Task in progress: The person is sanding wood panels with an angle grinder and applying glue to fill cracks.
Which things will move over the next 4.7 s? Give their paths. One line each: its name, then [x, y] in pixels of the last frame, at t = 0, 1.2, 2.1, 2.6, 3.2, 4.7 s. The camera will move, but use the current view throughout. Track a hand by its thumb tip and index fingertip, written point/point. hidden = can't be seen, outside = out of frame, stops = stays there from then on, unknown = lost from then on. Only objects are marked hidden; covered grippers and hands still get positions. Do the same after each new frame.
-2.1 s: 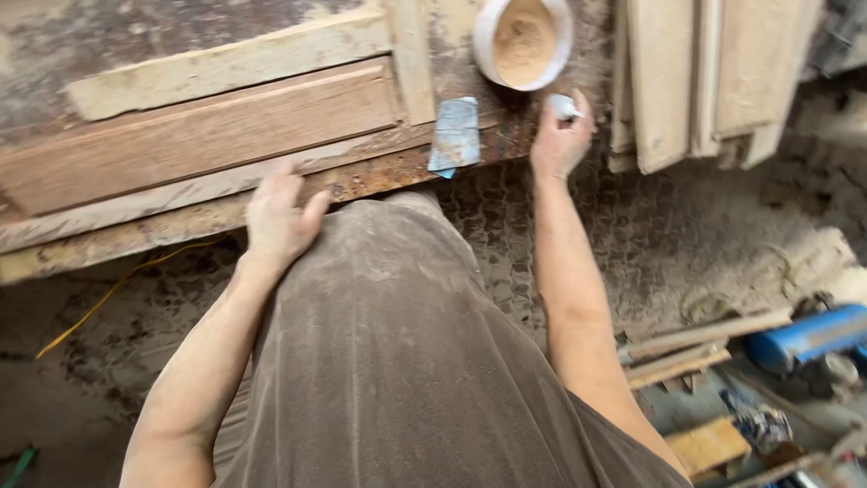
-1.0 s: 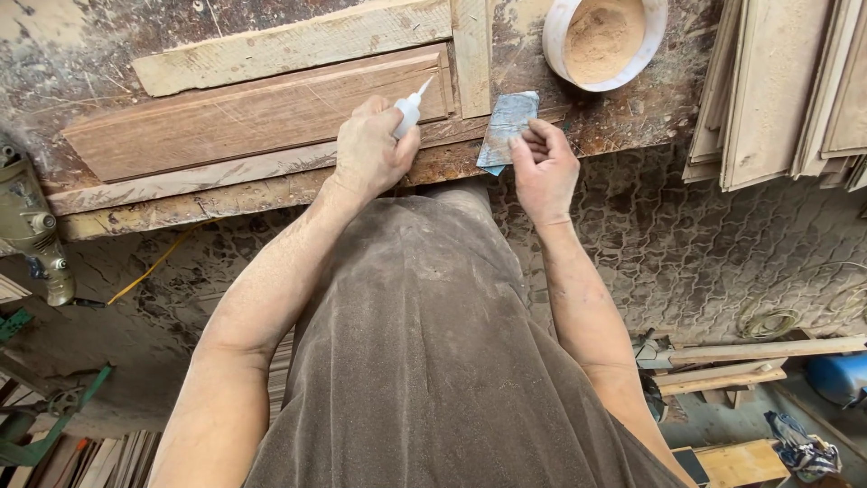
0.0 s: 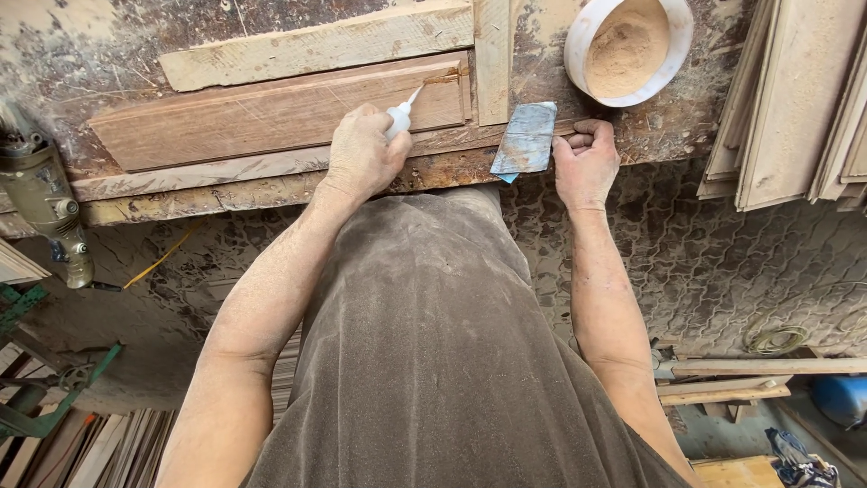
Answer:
small white glue bottle: [398, 119] [358, 150] [316, 141] [307, 100] [314, 85] [288, 74]
folded blue sandpaper: [524, 138] [524, 138] [525, 131] [536, 121] [437, 79] [347, 102]
left hand: [400, 133]/[391, 135] [359, 164]/[350, 170] [319, 152]/[321, 149] [310, 112]/[311, 106] [320, 101]/[308, 92] [295, 89]/[294, 81]
right hand: [557, 141]/[579, 130] [611, 48]/[620, 38] [474, 152]/[495, 123] [524, 162]/[541, 120] [434, 109]/[427, 69] [362, 131]/[339, 94]

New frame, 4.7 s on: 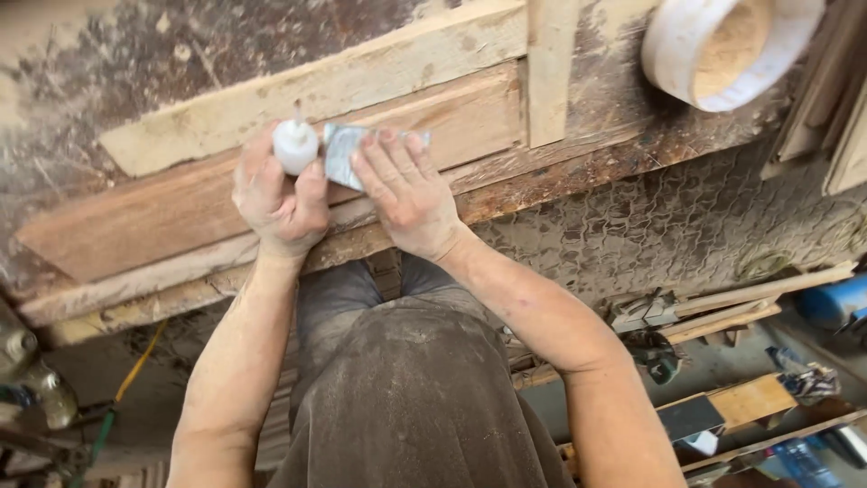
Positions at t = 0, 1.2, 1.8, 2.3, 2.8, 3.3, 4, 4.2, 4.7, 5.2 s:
small white glue bottle: [295, 144] [306, 135] [469, 163] [480, 159] [474, 164] [439, 177] [386, 197] [374, 211] [362, 217] [361, 215]
folded blue sandpaper: [363, 152] [369, 154] [606, 163] [640, 128] [647, 131] stops
left hand: [309, 162]/[304, 150] [322, 156]/[311, 133] [476, 182]/[458, 177] [486, 178]/[463, 198] [483, 182]/[460, 201] [449, 196]/[427, 218] [391, 211]/[381, 236] [384, 225]/[368, 245] [374, 233]/[367, 225] [372, 235]/[367, 224]
right hand: [384, 181]/[358, 150] [391, 183]/[362, 152] [595, 174]/[597, 157] [622, 160]/[632, 118] [623, 159]/[633, 117] [608, 164]/[652, 117] [708, 63]/[724, 30] [690, 45]/[699, 38] [728, 32]/[736, 38] [480, 127]/[483, 120]

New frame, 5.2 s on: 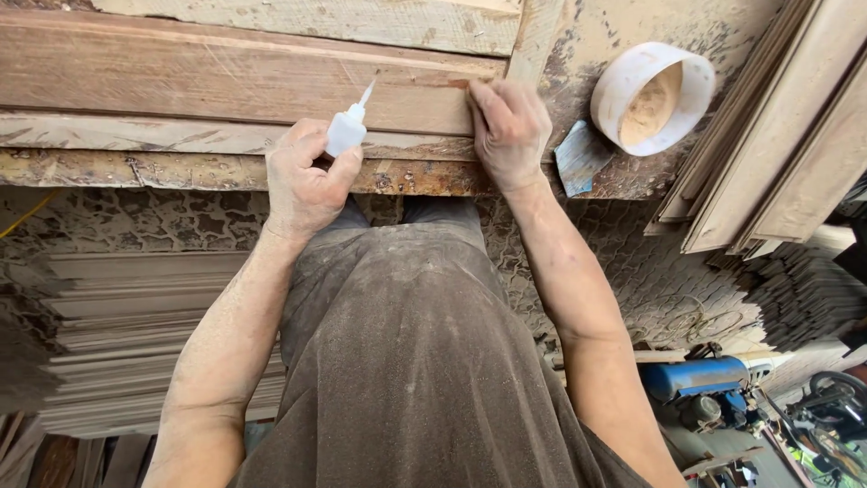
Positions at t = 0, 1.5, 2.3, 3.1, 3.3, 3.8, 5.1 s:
small white glue bottle: [345, 130] outside outside outside outside [211, 12] [460, 126]
folded blue sandpaper: [583, 157] [457, 103] [437, 104] [380, 102] [399, 103] [357, 108] [544, 159]
left hand: [350, 150]/[346, 142] [81, 10]/outside [100, 16]/[107, 34] [165, 20]/[164, 27] [170, 22]/[165, 21] [223, 35]/[218, 43] [456, 142]/[432, 151]
right hand: [468, 96]/[473, 91] [453, 122]/[455, 78] [446, 125]/[444, 74] [393, 118]/[393, 68] [408, 116]/[408, 69] [372, 121]/[352, 73] [544, 178]/[553, 142]

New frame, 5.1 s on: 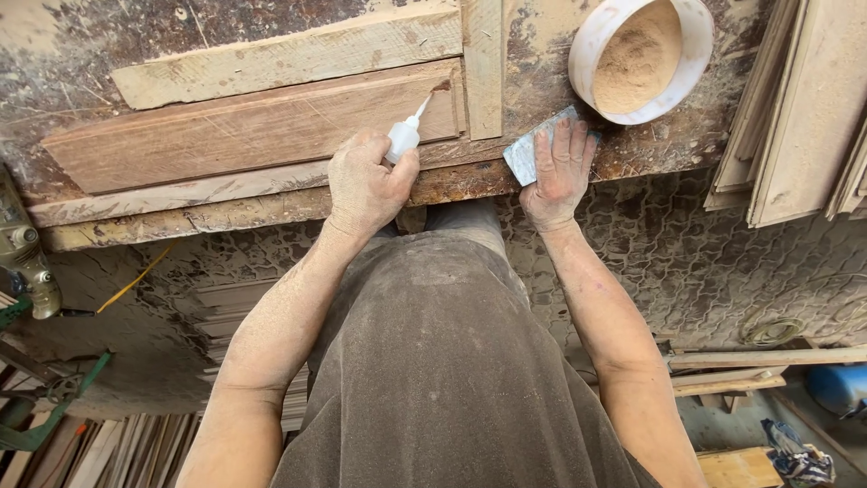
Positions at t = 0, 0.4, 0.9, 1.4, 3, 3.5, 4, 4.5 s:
small white glue bottle: [402, 138] [396, 139] [363, 149] [449, 185] [604, 151] stops
folded blue sandpaper: [542, 148] [542, 146] [546, 142] [669, 132] stops
angle grinder with yellow sanding pad: [15, 233] [15, 233] [15, 233] [15, 233] outside [168, 316] [114, 290] [49, 263]
left hand: [409, 154]/[391, 166] [397, 154]/[383, 170] [355, 165]/[348, 186] [420, 225]/[419, 195] [9, 213]/outside [218, 309]/[246, 288] [197, 337]/[209, 309] [138, 305]/[180, 294]
right hand: [545, 168]/[540, 128] [537, 165]/[541, 128] [547, 163]/[544, 126] [461, 226]/[481, 174] [228, 252]/[241, 223] [159, 339]/[163, 283] [112, 297]/[133, 258] [57, 269]/[75, 239]

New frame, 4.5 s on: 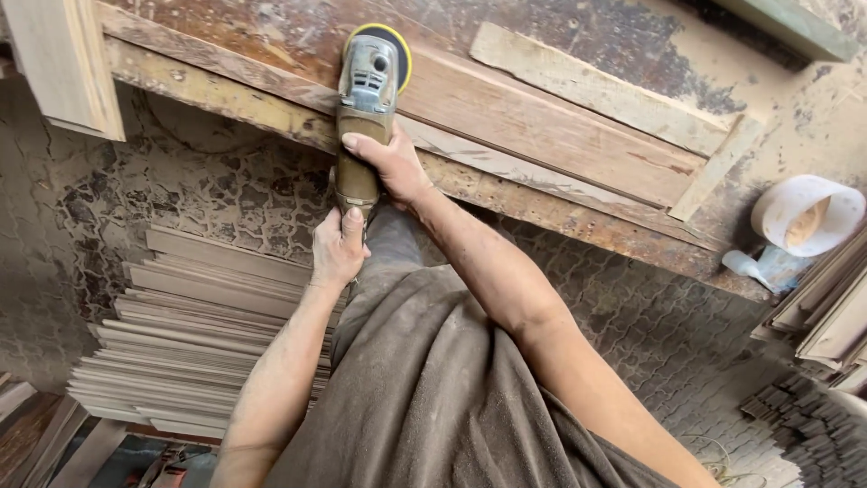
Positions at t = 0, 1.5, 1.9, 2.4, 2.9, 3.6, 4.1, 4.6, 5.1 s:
angle grinder with yellow sanding pad: [363, 129] [599, 202] [679, 226] [683, 227] [503, 154] [526, 182] [652, 226] [391, 143] [540, 200]
left hand: [361, 208]/[362, 218] [543, 260]/[519, 258] [614, 275]/[583, 270] [607, 276]/[580, 267] [467, 231]/[451, 236] [481, 252]/[465, 263] [580, 274]/[553, 265] [380, 226]/[382, 241] [496, 265]/[479, 264]
right hand: [354, 137]/[358, 120] [562, 223]/[561, 202] [645, 241]/[639, 220] [653, 245]/[640, 228] [471, 190]/[474, 162] [500, 218]/[499, 181] [624, 245]/[608, 231] [370, 184]/[372, 156] [509, 233]/[508, 204]

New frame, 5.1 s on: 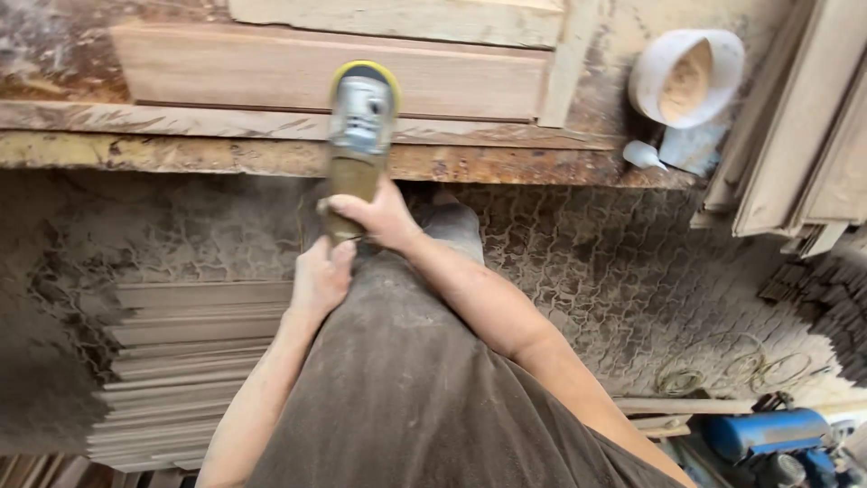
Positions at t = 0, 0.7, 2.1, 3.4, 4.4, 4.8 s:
reddish wood panel with angled end: [335, 73] [335, 73] [335, 73] [201, 91] [351, 118] [351, 118]
angle grinder with yellow sanding pad: [356, 156] [287, 153] [351, 141] [107, 375] [204, 360] [210, 330]
left hand: [349, 238]/[346, 240] [288, 243]/[288, 241] [345, 225]/[347, 232] [114, 398]/[119, 347] [236, 361]/[198, 347] [232, 321]/[210, 332]
right hand: [334, 201]/[339, 170] [265, 202]/[271, 184] [332, 188]/[338, 145] [162, 71]/[187, 60] [452, 100]/[455, 115] [317, 332]/[293, 292]

